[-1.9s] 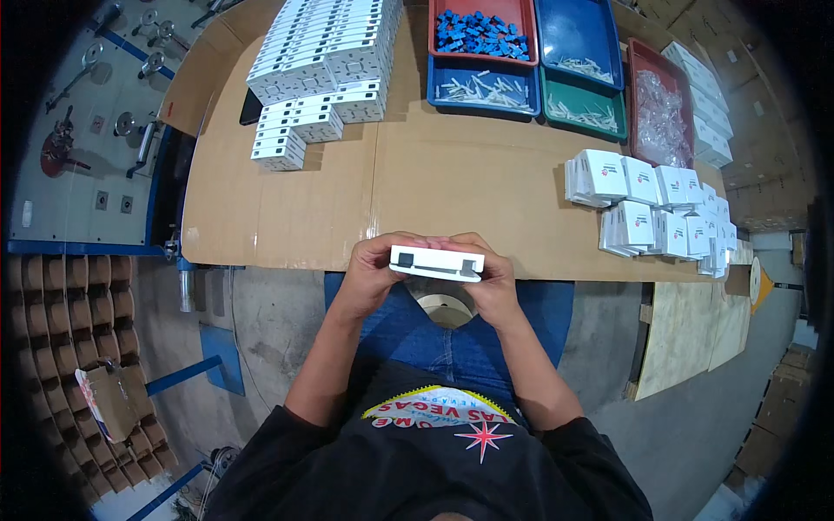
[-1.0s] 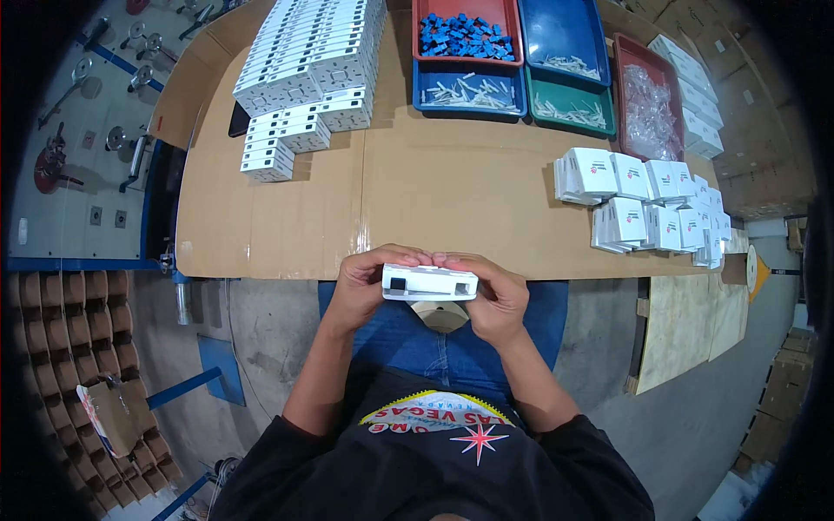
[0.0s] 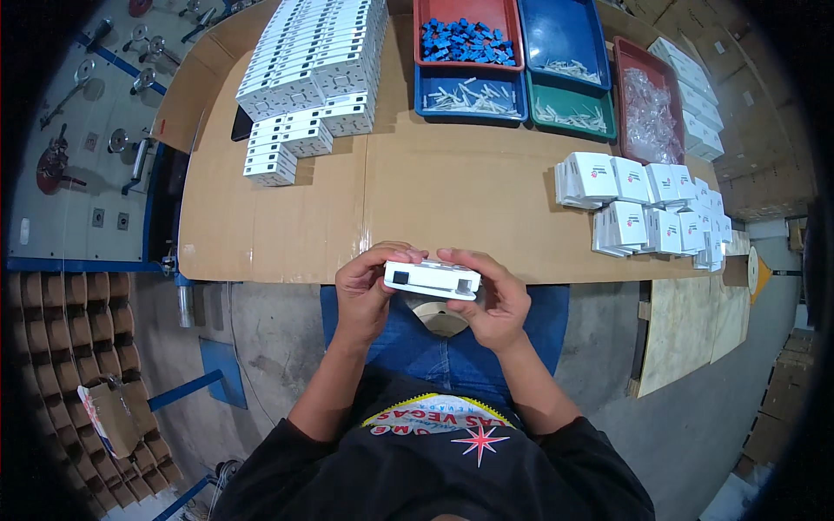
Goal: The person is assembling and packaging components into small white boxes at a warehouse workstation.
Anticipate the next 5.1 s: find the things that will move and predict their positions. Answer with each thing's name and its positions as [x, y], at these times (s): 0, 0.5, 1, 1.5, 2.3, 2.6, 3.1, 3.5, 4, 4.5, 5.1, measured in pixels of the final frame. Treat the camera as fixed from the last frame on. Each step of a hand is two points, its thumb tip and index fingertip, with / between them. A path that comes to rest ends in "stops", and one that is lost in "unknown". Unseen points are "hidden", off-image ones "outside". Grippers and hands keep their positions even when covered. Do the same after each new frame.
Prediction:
white plastic terminal box: [433, 280] [442, 271] [445, 265] [441, 258] [427, 218] [382, 156] [363, 133] [360, 132] [349, 134] [346, 143] [338, 142]
left hand: [393, 282]/[405, 256] [406, 282]/[414, 254] [429, 273]/[428, 245] [435, 248]/[442, 224] [370, 249]/[392, 208] [336, 235]/[329, 218] [357, 236]/[342, 221] [409, 302]/[407, 297] [454, 345]/[467, 345] [460, 360]/[472, 363] [440, 357]/[449, 356]
right hand: [449, 291]/[456, 256] [459, 285]/[461, 261] [456, 279]/[461, 256] [470, 236]/[455, 248] [438, 230]/[440, 213] [406, 158]/[411, 148] [384, 139]/[390, 123] [376, 133]/[386, 120] [364, 143]/[379, 132] [363, 160]/[379, 143] [355, 160]/[370, 143]

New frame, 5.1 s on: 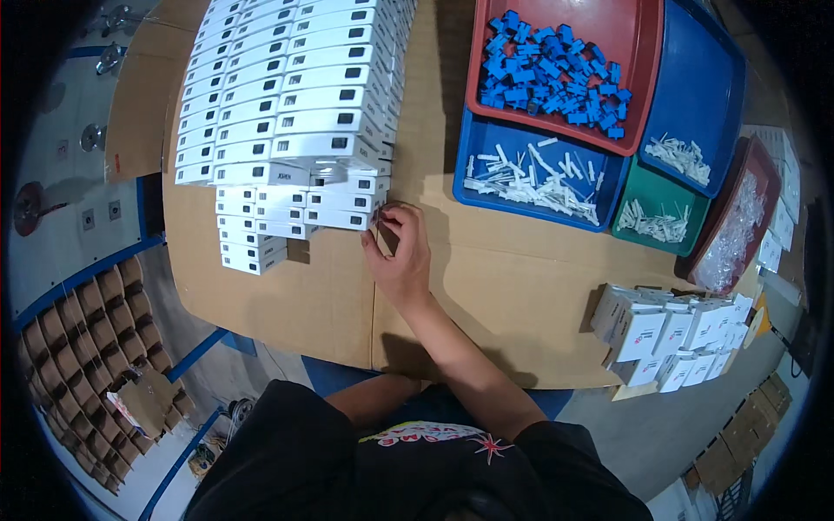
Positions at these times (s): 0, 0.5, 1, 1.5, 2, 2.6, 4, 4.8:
white plastic terminal box: [339, 220] [349, 207] stops
white terminal box base: hidden hidden hidden hidden [636, 321] [469, 427] [433, 436] [448, 410]
white square box lid: [641, 335] [641, 335] [641, 335] [641, 335] [645, 333] [476, 441] hidden [453, 416]
left hand: [441, 373]/[449, 367] [434, 353]/[443, 344] [423, 386]/[421, 371] [448, 420]/[452, 395] [449, 412]/[457, 386] [441, 424]/[497, 374] [417, 381]/[454, 377] [432, 362]/[482, 370]
right hand: [365, 231]/[386, 211] [360, 216]/[390, 183] [535, 374]/[540, 365] [625, 328]/[660, 292] [621, 339]/[655, 302] [457, 438]/[512, 422] [419, 412]/[434, 413] [468, 412]/[461, 402]

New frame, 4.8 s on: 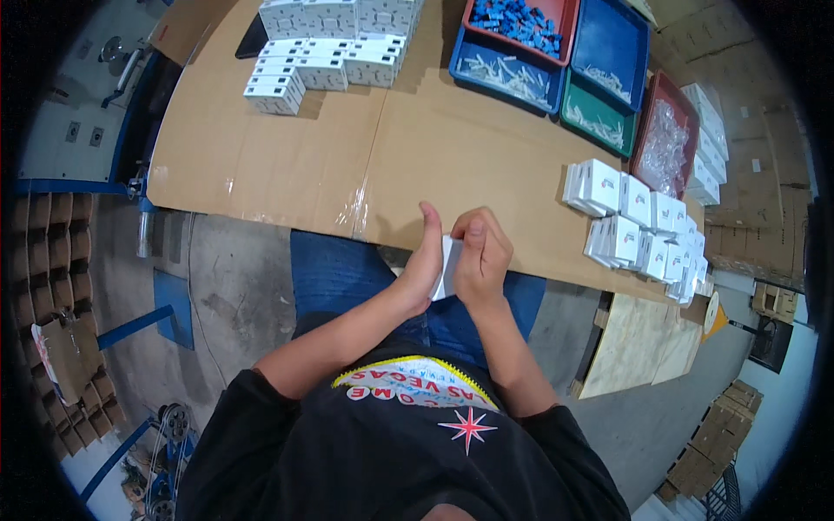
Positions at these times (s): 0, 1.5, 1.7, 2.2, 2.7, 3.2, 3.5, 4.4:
white terminal box base: [442, 270] [444, 269] [440, 247] [437, 256] [419, 314] [402, 347] [402, 345] [421, 289]
white square box lid: [451, 267] [457, 267] [451, 254] [447, 265] [429, 319] [411, 351] [411, 349] hidden
left hand: [423, 209]/[470, 242] [428, 204]/[481, 228] [407, 204]/[471, 208] [453, 277]/[466, 213] [432, 334]/[458, 279] [415, 361]/[436, 316] [414, 357]/[432, 313] [413, 250]/[441, 231]
right hand: [476, 217]/[461, 237] [479, 211]/[482, 214] [507, 217]/[503, 214] [461, 243]/[453, 227] [447, 299]/[426, 289] [431, 335]/[409, 308] [431, 328]/[408, 302] [431, 295]/[450, 247]

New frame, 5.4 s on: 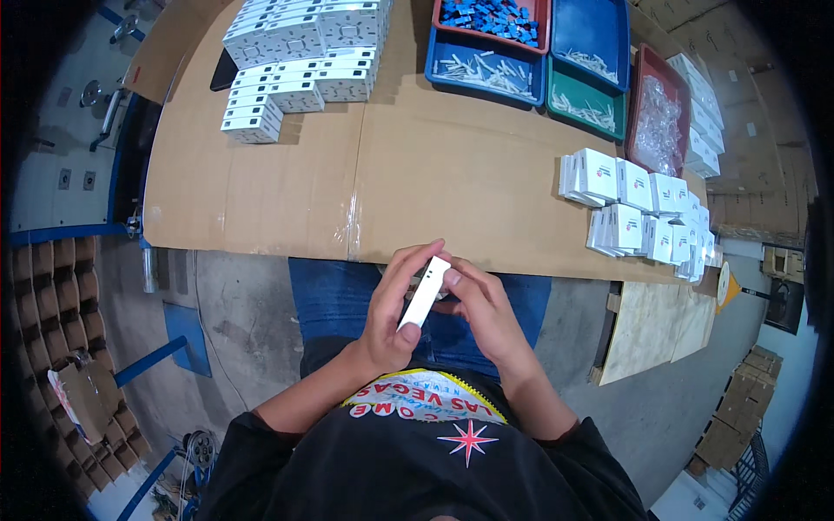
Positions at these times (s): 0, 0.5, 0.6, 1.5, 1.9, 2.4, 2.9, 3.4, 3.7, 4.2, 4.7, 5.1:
white terminal box base: [425, 294] [427, 309] [430, 311] [424, 313] [429, 305] [411, 320] [414, 342] [412, 348] [411, 350] [410, 352] [408, 323] [409, 309]
white square box lid: hidden hidden hidden hidden hidden [419, 320] [421, 344] [419, 348] [418, 350] [417, 352] [424, 324] [434, 308]
left hand: [420, 320]/[438, 243] [419, 362]/[445, 265] [422, 363]/[446, 269] [432, 354]/[438, 278] [417, 345]/[439, 260] [366, 252]/[438, 270] [387, 263]/[430, 269] [383, 275]/[424, 266] [387, 272]/[421, 269] [384, 269]/[428, 278] [393, 260]/[453, 284] [392, 241]/[456, 263]
right hand: [446, 272]/[429, 255] [450, 282]/[430, 275] [451, 285]/[430, 281] [448, 292]/[429, 265] [442, 289]/[439, 255] [405, 283]/[426, 278] [402, 279]/[417, 286] [394, 283]/[407, 291] [389, 289]/[401, 295] [391, 297]/[399, 295] [435, 267]/[437, 269] [434, 351]/[419, 281]

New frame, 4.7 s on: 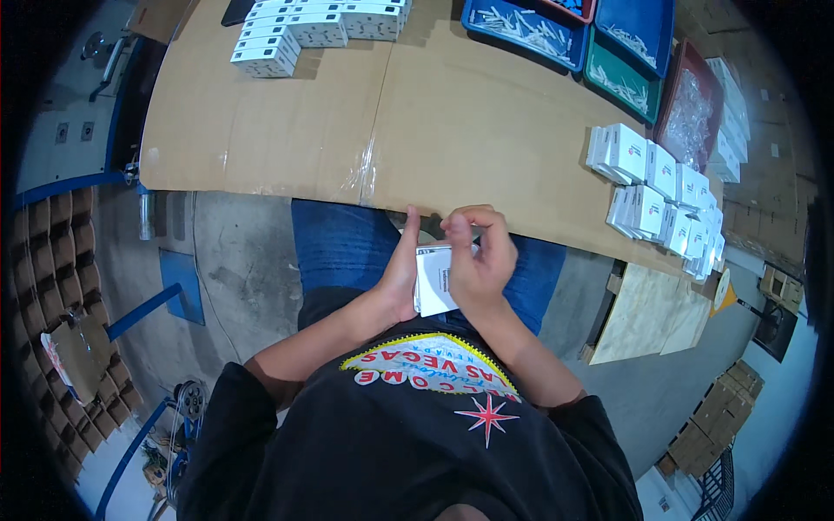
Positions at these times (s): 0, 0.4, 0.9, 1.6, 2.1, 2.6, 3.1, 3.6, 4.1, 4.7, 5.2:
white terminal box base: [424, 277] [426, 263] [457, 215] [465, 145] [461, 148] [458, 149] [460, 152] [465, 148] stops
white square box lid: [439, 280] [451, 264] [514, 209] [525, 158] stops
small clear plastic bag: hidden hidden hidden hidden hidden hidden hidden [689, 124] [651, 120] [510, 176] [508, 183]
left hand: [411, 208]/[471, 240] [412, 188]/[477, 219] [439, 208]/[457, 198] [465, 178]/[455, 112] [459, 182]/[449, 115] [455, 181]/[443, 114] [455, 185]/[446, 119] [462, 184]/[450, 115] [500, 162]/[498, 128] [494, 145]/[498, 162] [502, 204]/[494, 194]
right hand: [461, 220]/[462, 222] [448, 311]/[441, 233] [512, 215]/[500, 194] [540, 149]/[555, 144] [553, 171]/[550, 173] [697, 140]/[699, 141] [674, 115]/[676, 116] [684, 119]/[683, 121] [663, 134]/[658, 129] [533, 187]/[525, 183] [513, 194]/[511, 194]

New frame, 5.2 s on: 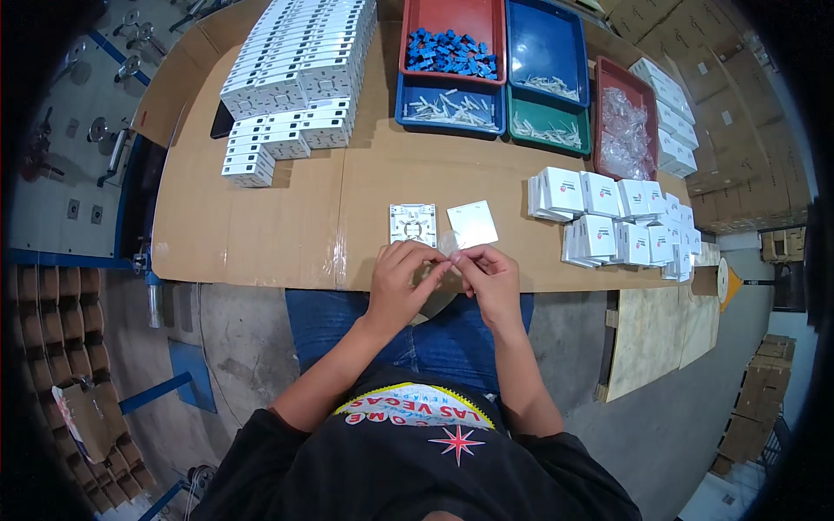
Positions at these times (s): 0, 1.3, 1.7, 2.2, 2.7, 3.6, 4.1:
small clear plastic bag: [447, 249] [429, 277] [425, 281] [424, 275] [417, 278] [422, 271] [415, 260]
left hand: [445, 268]/[436, 261] [428, 287]/[428, 268] [429, 290]/[430, 274] [432, 290]/[430, 266] [425, 286]/[425, 265] [428, 279]/[425, 258] [421, 273]/[416, 251]
right hand: [454, 257]/[454, 258] [441, 292]/[436, 283] [444, 288]/[441, 280] [442, 286]/[434, 274] [460, 272]/[443, 259] [548, 126]/[548, 123] [551, 137]/[545, 133]

